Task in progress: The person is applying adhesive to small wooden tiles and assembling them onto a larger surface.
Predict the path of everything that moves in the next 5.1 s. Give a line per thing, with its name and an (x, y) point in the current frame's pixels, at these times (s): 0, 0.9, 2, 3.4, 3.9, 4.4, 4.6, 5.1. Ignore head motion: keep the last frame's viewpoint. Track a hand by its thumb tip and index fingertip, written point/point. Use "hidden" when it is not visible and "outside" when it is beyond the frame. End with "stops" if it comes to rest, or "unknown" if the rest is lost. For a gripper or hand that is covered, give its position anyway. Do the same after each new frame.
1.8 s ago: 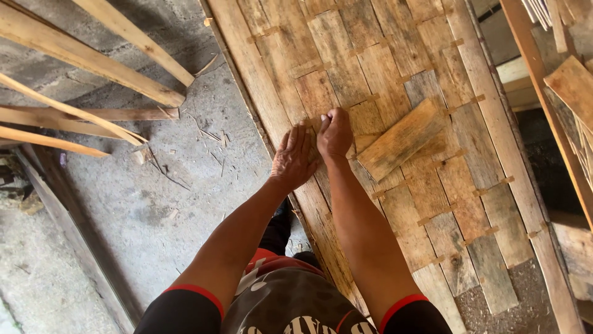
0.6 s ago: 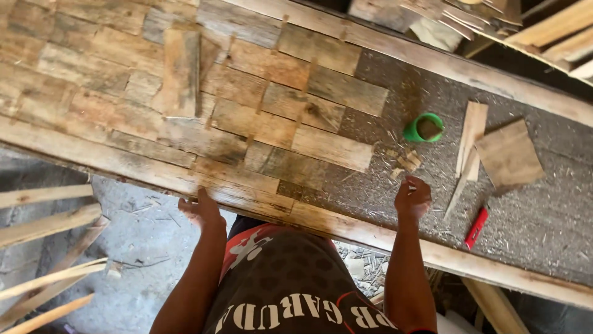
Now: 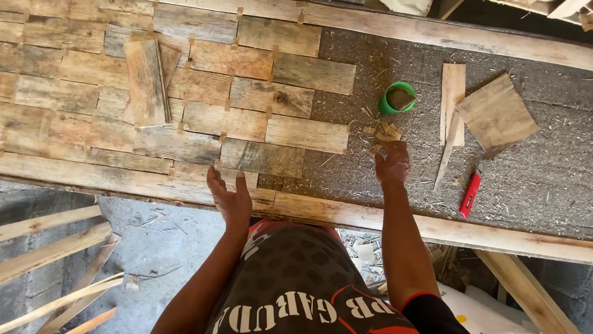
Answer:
small brown tape strip: hidden (394, 142) (402, 104) (406, 107) (399, 104) (394, 106) (386, 106) (300, 133)
left hand: (240, 173)/(210, 166) (391, 134)/(391, 139) (398, 102)/(397, 102) (401, 104)/(386, 90) (391, 104)/(378, 90) (388, 106)/(377, 94) (379, 109)/(368, 98) (298, 135)/(284, 128)
right hand: (376, 155)/(379, 144) (402, 143)/(401, 141) (410, 105)/(417, 101) (413, 106)/(425, 94) (413, 99)/(422, 93) (411, 102)/(415, 99) (406, 100)/(409, 101) (305, 129)/(308, 133)

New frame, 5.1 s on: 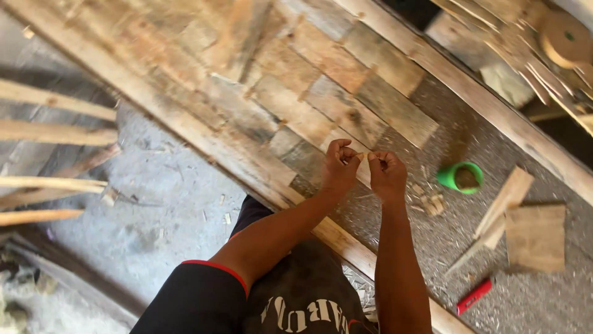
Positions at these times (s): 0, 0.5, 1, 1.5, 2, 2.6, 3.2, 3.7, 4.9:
small brown tape strip: (364, 155) (268, 129) (203, 114) (182, 112) (182, 114) (181, 114) (180, 111) hidden hidden
left hand: (361, 156)/(350, 143) (221, 160)/(216, 156) (183, 147)/(168, 135) (173, 137)/(158, 123) (172, 133)/(158, 123) (172, 131)/(153, 119) (175, 126)/(150, 111) (182, 125)/(155, 104) (191, 152)/(187, 147)
right hand: (371, 155)/(371, 159) (261, 127)/(266, 129) (186, 110)/(191, 110) (161, 105)/(169, 106) (162, 108)/(168, 108) (162, 100)/(170, 96) (156, 106)/(168, 94) (169, 98)/(172, 91) (349, 174)/(352, 172)

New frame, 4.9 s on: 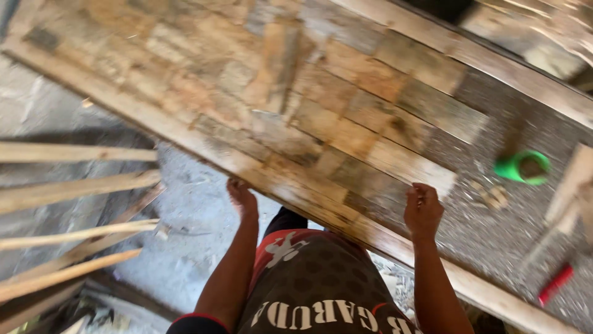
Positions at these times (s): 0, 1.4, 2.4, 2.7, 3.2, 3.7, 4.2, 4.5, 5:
small brown tape strip: hidden hidden (532, 222) (535, 234) (537, 197) (518, 173) (511, 166) (530, 174) (524, 177)
left hand: (241, 181)/(236, 176) (344, 212)/(320, 194) (458, 216)/(452, 213) (526, 221)/(511, 228) (536, 195)/(531, 195) (514, 173)/(510, 171) (511, 164)/(476, 155) (516, 161)/(479, 156) (515, 170)/(507, 150)
right hand: (413, 188)/(415, 185) (495, 207)/(493, 201) (535, 222)/(541, 223) (555, 245)/(560, 247) (543, 205)/(541, 203) (526, 176)/(538, 176) (525, 174)/(543, 175) (537, 179)/(556, 183) (535, 181)/(556, 177)

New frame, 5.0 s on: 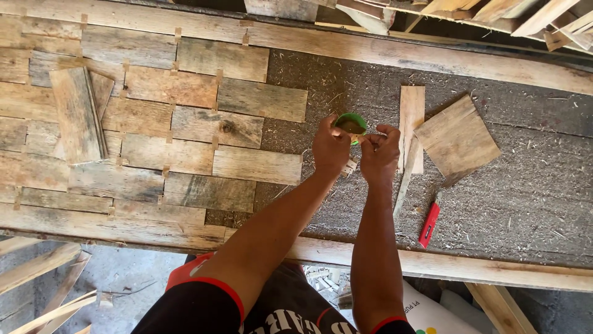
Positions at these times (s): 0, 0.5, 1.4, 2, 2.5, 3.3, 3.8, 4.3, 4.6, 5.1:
small brown tape strip: (355, 137) (322, 149) (262, 172) (113, 232) (54, 225) (54, 217) (38, 229) (57, 222) (59, 221) (46, 223)
left hand: (347, 133)/(334, 116) (344, 133)/(330, 120) (273, 166)/(259, 153) (145, 214)/(133, 211) (103, 227)/(91, 226) (117, 226)/(80, 217) (119, 224)/(81, 218) (115, 218)/(80, 213) (118, 215)/(92, 209) (119, 215)/(87, 210)
right hand: (363, 139)/(378, 128) (352, 132)/(365, 130) (283, 164)/(285, 169) (151, 211)/(154, 211) (94, 202)/(103, 199) (90, 195)/(97, 191) (79, 208)/(87, 206) (92, 203)/(97, 199) (94, 200)/(99, 197) (82, 200)/(91, 192)

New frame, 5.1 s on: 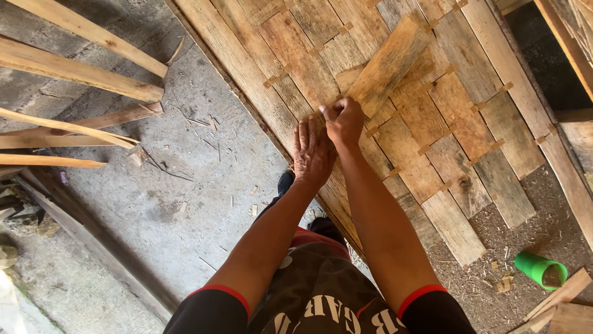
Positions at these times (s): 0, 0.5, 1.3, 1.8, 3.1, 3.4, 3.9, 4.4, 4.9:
small brown tape strip: (317, 113) (320, 114) (321, 113) hidden (334, 120) stops
left hand: (334, 146)/(322, 120) (336, 148)/(326, 120) (335, 146)/(325, 120) (333, 145)/(322, 117) (341, 171)/(334, 144) (366, 197)/(369, 165) (333, 135)/(331, 138) (323, 132)/(322, 119) (407, 279)/(401, 271)
right hand: (323, 107)/(335, 109) (322, 108)/(335, 109) (326, 105)/(338, 109) (313, 109)/(337, 102) (432, 278)/(427, 278) (429, 289)/(424, 292) (432, 299)/(429, 300) (435, 302)/(432, 302) (471, 295)/(472, 294)

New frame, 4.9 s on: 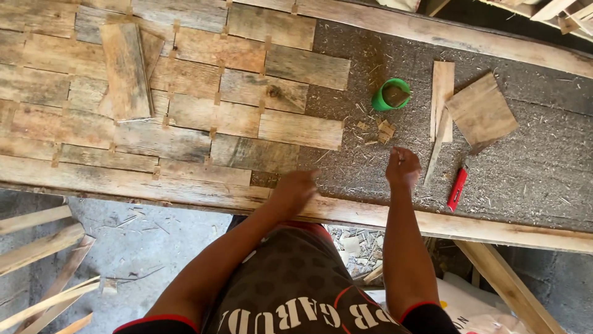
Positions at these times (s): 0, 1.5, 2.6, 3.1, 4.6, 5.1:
small brown tape strip: hidden (386, 138) (384, 144) (386, 135) (388, 100) (400, 99)
left hand: (314, 194)/(308, 193) (361, 189)/(355, 178) (373, 152)/(369, 145) (378, 135)/(376, 135) (390, 99)/(357, 98) (386, 88)/(365, 79)
right hand: (396, 151)/(397, 149) (388, 140)/(387, 138) (391, 145)/(398, 138) (389, 144)/(394, 134) (397, 104)/(411, 101) (409, 103)/(423, 100)

